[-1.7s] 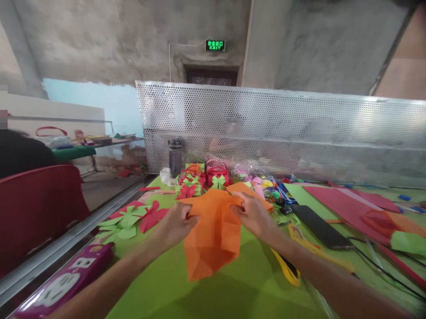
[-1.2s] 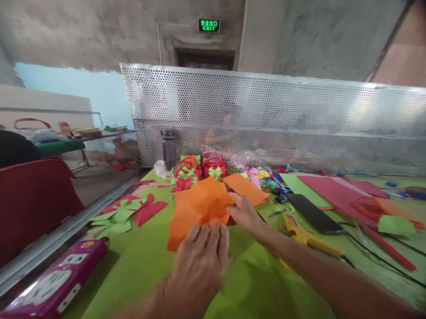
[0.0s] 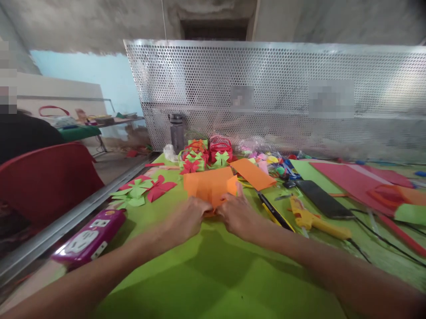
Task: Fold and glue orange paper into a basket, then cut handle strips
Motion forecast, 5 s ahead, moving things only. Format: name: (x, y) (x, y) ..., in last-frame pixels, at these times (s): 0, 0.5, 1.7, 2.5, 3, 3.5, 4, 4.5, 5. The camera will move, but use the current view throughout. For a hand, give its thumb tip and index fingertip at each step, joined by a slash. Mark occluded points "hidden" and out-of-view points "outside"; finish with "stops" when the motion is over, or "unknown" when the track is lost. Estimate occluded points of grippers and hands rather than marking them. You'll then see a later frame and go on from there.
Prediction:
creased orange paper sheet (basket body): (212, 191) (213, 204) (213, 211) (212, 209) (207, 200) (209, 207) stops
right hand: (225, 214)/(224, 223) (223, 219)/(222, 222) (224, 232)/(224, 229) (230, 228)/(231, 231) (215, 222)/(208, 220) (235, 223)/(233, 225) (236, 236)/(233, 231) (230, 237)/(229, 238) (229, 227)/(222, 210)

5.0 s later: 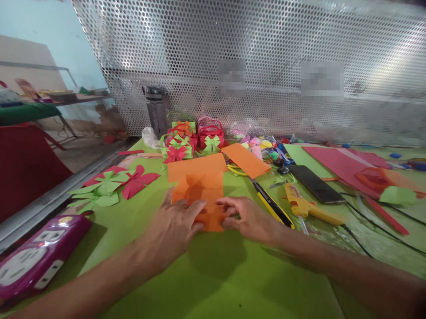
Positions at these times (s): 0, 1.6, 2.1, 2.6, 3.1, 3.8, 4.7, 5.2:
right hand: (223, 224)/(214, 204) (229, 215)/(234, 223) (224, 210)/(229, 218) (229, 214)/(230, 219) (227, 213)/(232, 219) (226, 214)/(231, 220) (231, 219)/(235, 225) (228, 234)/(229, 236)

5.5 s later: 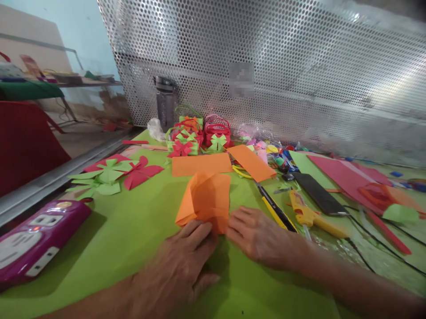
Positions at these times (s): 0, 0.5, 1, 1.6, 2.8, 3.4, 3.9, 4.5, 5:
left hand: (217, 272)/(219, 246) (219, 286)/(218, 242) (216, 296)/(219, 250) (210, 307)/(217, 252) (232, 312)/(220, 242) (236, 314)/(219, 243) (237, 304)/(218, 248) (236, 302)/(218, 244) (232, 301)/(217, 250)
right hand: (231, 237)/(232, 239) (223, 237)/(225, 234) (222, 231)/(224, 239) (221, 226)/(223, 233) (219, 225)/(221, 229) (225, 218)/(225, 221) (219, 224)/(223, 219) (221, 220)/(223, 221) (223, 224)/(223, 219)

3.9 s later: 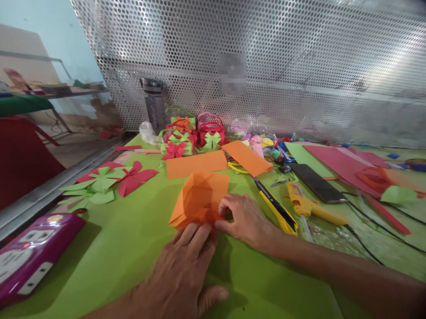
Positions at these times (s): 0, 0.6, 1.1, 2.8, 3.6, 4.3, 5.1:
creased orange paper sheet (basket body): (200, 202) (200, 203) (200, 203) (189, 199) (201, 224) (193, 221) (190, 222)
left hand: (237, 302)/(217, 247) (235, 301)/(216, 243) (232, 299)/(216, 250) (188, 234)/(168, 244) unknown
right hand: (217, 222)/(221, 218) (219, 218)/(221, 219) (222, 223)/(221, 218) (231, 199)/(221, 203) (232, 226)/(223, 238) (209, 222)/(213, 226) (203, 223)/(202, 224)

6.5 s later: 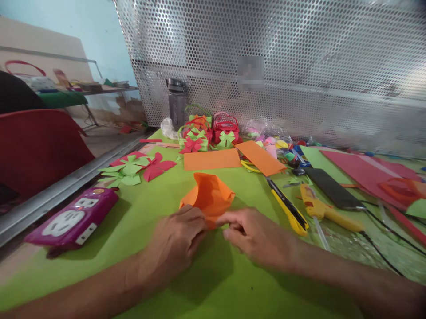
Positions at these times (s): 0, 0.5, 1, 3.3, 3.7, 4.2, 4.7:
left hand: (206, 228)/(211, 235) (202, 222)/(205, 235) (198, 226)/(200, 234) (199, 229)/(205, 232) (204, 248)/(208, 247) (190, 264)/(207, 236) (201, 296)/(208, 239)

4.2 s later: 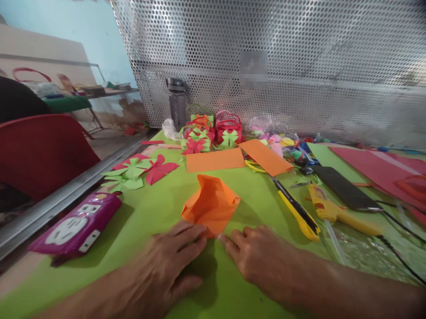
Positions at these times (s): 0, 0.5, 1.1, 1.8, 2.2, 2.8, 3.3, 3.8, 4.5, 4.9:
creased orange paper sheet (basket body): (211, 206) (208, 204) (204, 203) (204, 203) (202, 203) (202, 204) (202, 203) (203, 206) (229, 173) (229, 194)
left hand: (195, 270)/(211, 241) (207, 306)/(213, 244) (227, 300)/(219, 247) (229, 305)/(218, 244) (226, 292)/(217, 247) (221, 287)/(214, 259) (230, 291)/(219, 239) (213, 265)/(207, 266) (212, 213)/(214, 197) (222, 185)/(226, 197)
right hand: (247, 263)/(230, 252) (227, 235)/(224, 238) (217, 234)/(226, 232) (232, 237)/(216, 233) (234, 241)/(215, 233) (238, 244)/(219, 236) (221, 230)/(218, 234) (226, 215)/(217, 219) (232, 182)/(231, 192) (220, 193)/(227, 206)

